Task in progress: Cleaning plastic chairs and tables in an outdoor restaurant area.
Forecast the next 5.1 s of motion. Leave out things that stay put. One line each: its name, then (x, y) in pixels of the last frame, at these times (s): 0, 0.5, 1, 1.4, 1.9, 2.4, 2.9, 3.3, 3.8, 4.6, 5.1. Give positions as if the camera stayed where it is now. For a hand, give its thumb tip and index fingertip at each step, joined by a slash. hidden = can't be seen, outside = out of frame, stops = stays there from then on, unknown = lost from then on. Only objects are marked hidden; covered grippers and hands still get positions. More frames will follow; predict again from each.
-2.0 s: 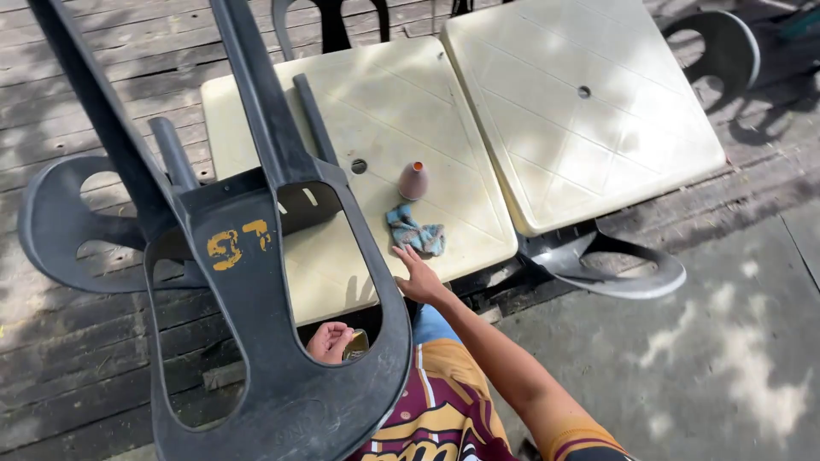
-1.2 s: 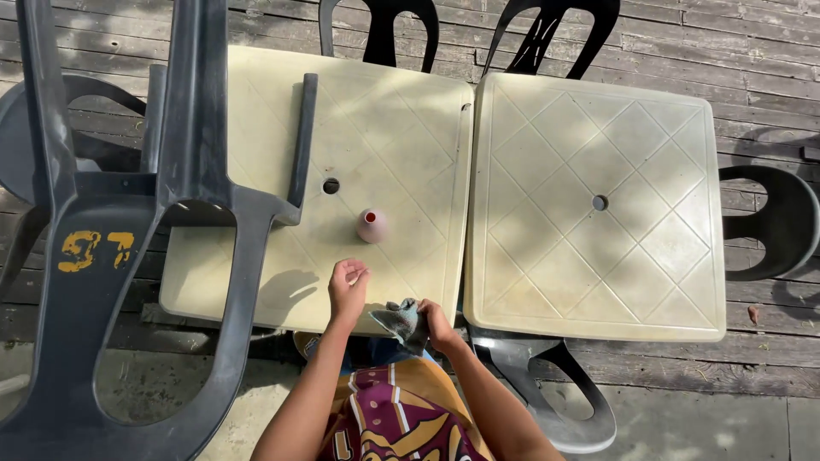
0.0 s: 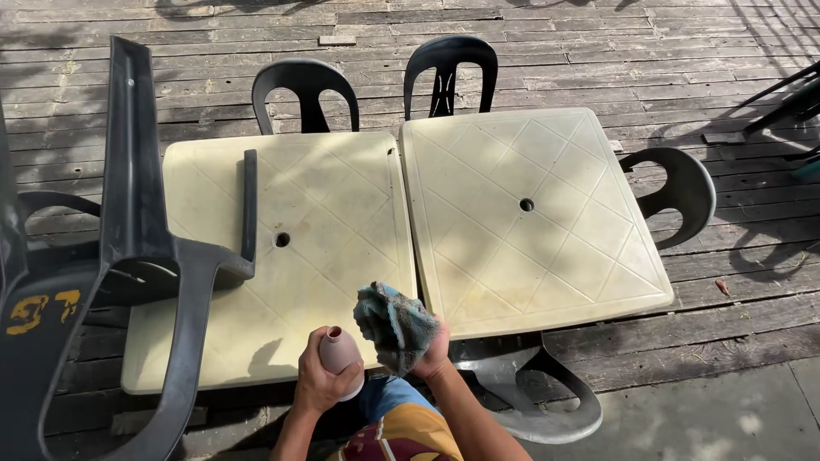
black plastic chair with yellow marking: (96, 282) (96, 282) (96, 282) (96, 282) (96, 282) (96, 282) (96, 282) (137, 276) (143, 242) (154, 253) (167, 256)
blue-grey cleaning cloth: (395, 328) (326, 433) (342, 390) (358, 294) (338, 247) (253, 250) (8, 358) outside outside (18, 439) (168, 251)
small plastic bottle with red opening: (340, 359) outside (321, 409) (330, 348) (317, 318) (317, 312) (313, 314) stops
left hand: (359, 364)/(336, 332) (335, 446)/(332, 377) (343, 401)/(353, 346) (351, 346)/(355, 303) (336, 318)/(310, 303) (337, 324)/(299, 302) outside outside outside outside (150, 349)/(88, 318)
right hand: (428, 319)/(403, 308) (386, 342)/(358, 349) (382, 322)/(365, 334) (380, 284)/(367, 290) (391, 260)/(369, 259) (347, 244)/(316, 245) (201, 338)/(178, 342) outside (73, 309)/(108, 258) (221, 372)/(228, 330) (233, 280)/(247, 248)

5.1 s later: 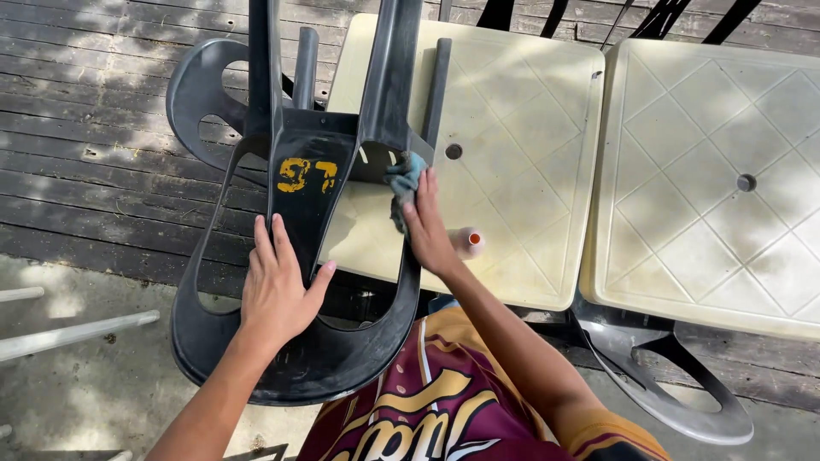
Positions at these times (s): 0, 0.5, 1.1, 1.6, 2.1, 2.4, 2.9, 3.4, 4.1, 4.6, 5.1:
black plastic chair with yellow marking: (327, 156) (317, 163) (313, 173) (322, 173) (325, 181) (327, 175) (326, 185) (325, 183) (334, 171) (339, 190) (324, 194)
blue-grey cleaning cloth: (405, 186) (403, 166) (399, 198) (384, 130) outside (387, 49) (403, 170) (404, 193) (330, 205) (277, 170) (352, 159)
left hand: (331, 266)/(275, 219) (318, 256)/(281, 192) (331, 206)/(249, 151) (347, 190)/(251, 130) (338, 193)/(243, 134) (343, 191)/(247, 132) (340, 198)/(243, 140) (331, 219)/(232, 150) (270, 188)/(248, 153) (278, 219)/(282, 207) (227, 204)/(222, 189)
right hand: (405, 206)/(421, 170) (406, 151)/(412, 111) (397, 203)/(404, 179) (363, 176)/(372, 129) outside (375, 88)/(379, 39) (419, 187)/(405, 159) (380, 185)/(392, 181) (268, 130)/(308, 151) (272, 182)/(285, 167) (343, 166)/(360, 152)

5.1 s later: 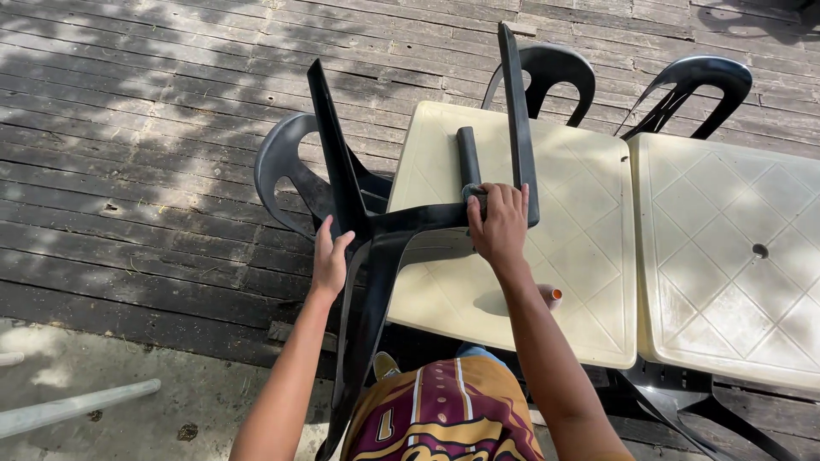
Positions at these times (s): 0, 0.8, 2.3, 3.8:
black plastic chair with yellow marking: (404, 230) (422, 222) (421, 231) (411, 220)
blue-grey cleaning cloth: (475, 195) (525, 191) (496, 76) (489, 222)
left hand: (350, 227)/(328, 216) (490, 194)/(454, 212) (508, 195)/(486, 217) (422, 205)/(381, 195)
right hand: (470, 199)/(480, 190) (542, 209)/(539, 187) (500, 86)/(503, 87) (443, 225)/(463, 204)

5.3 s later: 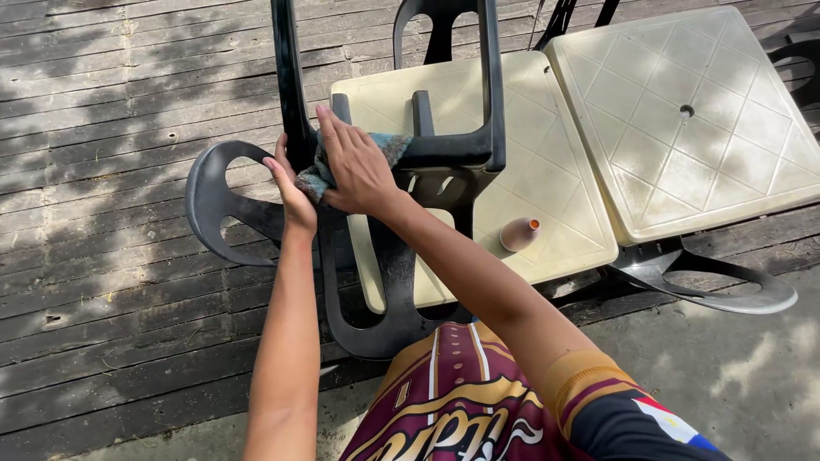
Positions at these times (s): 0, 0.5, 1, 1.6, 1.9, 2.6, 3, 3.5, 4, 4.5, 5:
black plastic chair with yellow marking: (397, 179) (389, 171) (405, 173) (419, 159) (424, 155) (426, 154) (376, 188) (380, 160) (352, 140) (357, 159) (378, 167)
blue-grey cleaning cloth: (348, 160) (460, 150) (338, 149) (490, 162) (485, 114) (490, 90) (464, 200) (434, 162) (369, 117) (362, 128) (374, 144)
left hand: (264, 160)/(281, 129) (304, 138)/(287, 128) (294, 138)/(288, 125) (499, 93)/(468, 88) (521, 116)/(479, 135) (518, 136)/(479, 142) (495, 143)/(462, 142) (363, 98)/(336, 118) (255, 52)/(265, 96) (309, 108)/(285, 101) (327, 101)/(296, 111)
right hand: (329, 193)/(320, 105) (454, 181)/(455, 113) (320, 182)/(298, 121) (485, 178)/(492, 124) (499, 131)/(490, 75) (499, 121)/(492, 72) (463, 226)/(453, 196) (435, 181)/(428, 147) (381, 137)/(382, 114) (384, 158)/(365, 109) (404, 160)/(388, 108)

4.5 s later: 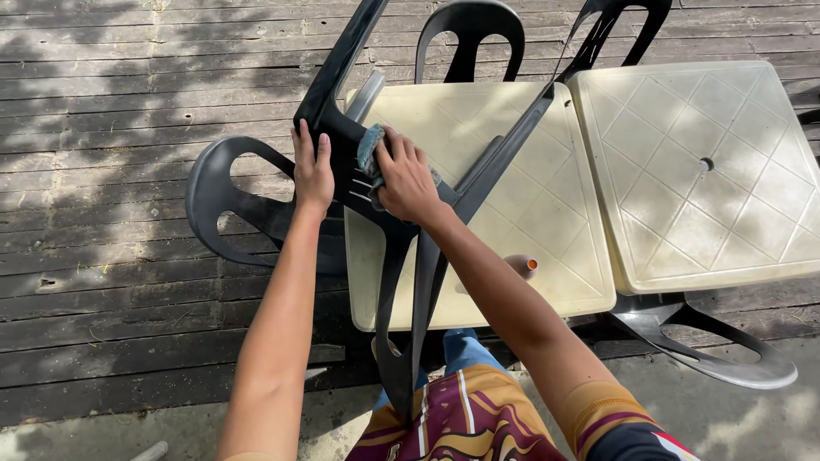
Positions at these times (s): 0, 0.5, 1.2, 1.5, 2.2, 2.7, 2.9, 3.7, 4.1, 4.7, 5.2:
black plastic chair with yellow marking: (365, 186) (387, 195) (420, 183) (426, 178) (439, 176) (429, 169) (433, 171) (431, 181) (416, 174) (455, 188) (451, 200)
blue-grey cleaning cloth: (374, 156) (384, 172) (463, 193) (501, 154) (462, 222) (440, 202) (441, 274) (443, 328) (431, 287) (460, 258) (481, 242)
left hand: (323, 133)/(301, 120) (342, 128)/(312, 130) (443, 147)/(430, 163) (448, 152)/(445, 158) (449, 141)/(444, 146) (414, 275)/(433, 274) (421, 268)/(418, 260) (415, 307)/(407, 300) (428, 328)/(436, 345) (297, 288)/(322, 292) (299, 294)/(316, 292)
right hand: (392, 188)/(379, 138) (413, 191)/(402, 138) (461, 229)/(473, 175) (502, 171)/(521, 125) (468, 243)/(458, 207) (443, 239)/(445, 176) (454, 317)/(443, 247) (454, 346)/(442, 308) (443, 274)/(427, 275) (465, 250)/(456, 245) (467, 265)/(474, 228)

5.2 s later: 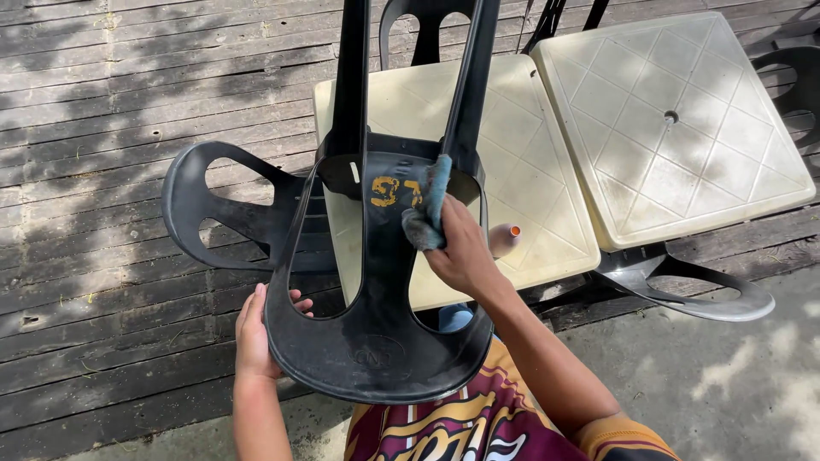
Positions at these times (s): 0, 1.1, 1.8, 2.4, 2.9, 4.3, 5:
black plastic chair with yellow marking: (397, 173) (393, 175) (411, 177) (423, 165) (405, 173) (374, 209) (355, 204)
blue-grey cleaning cloth: (428, 209) (391, 189) (386, 216) (471, 129) (466, 9) (314, 298) (289, 281)
left hand: (257, 288)/(276, 285) (271, 332)/(250, 323) (287, 310)/(240, 311) (458, 180)/(408, 132) (432, 195)/(406, 147) (265, 362)/(282, 331) (280, 366)/(292, 337)
right hand: (418, 234)/(419, 196) (396, 212)/(394, 166) (398, 247)/(374, 205) (465, 169)/(461, 130) (467, 18)/outside (285, 354)/(256, 322) (272, 298)/(248, 276)

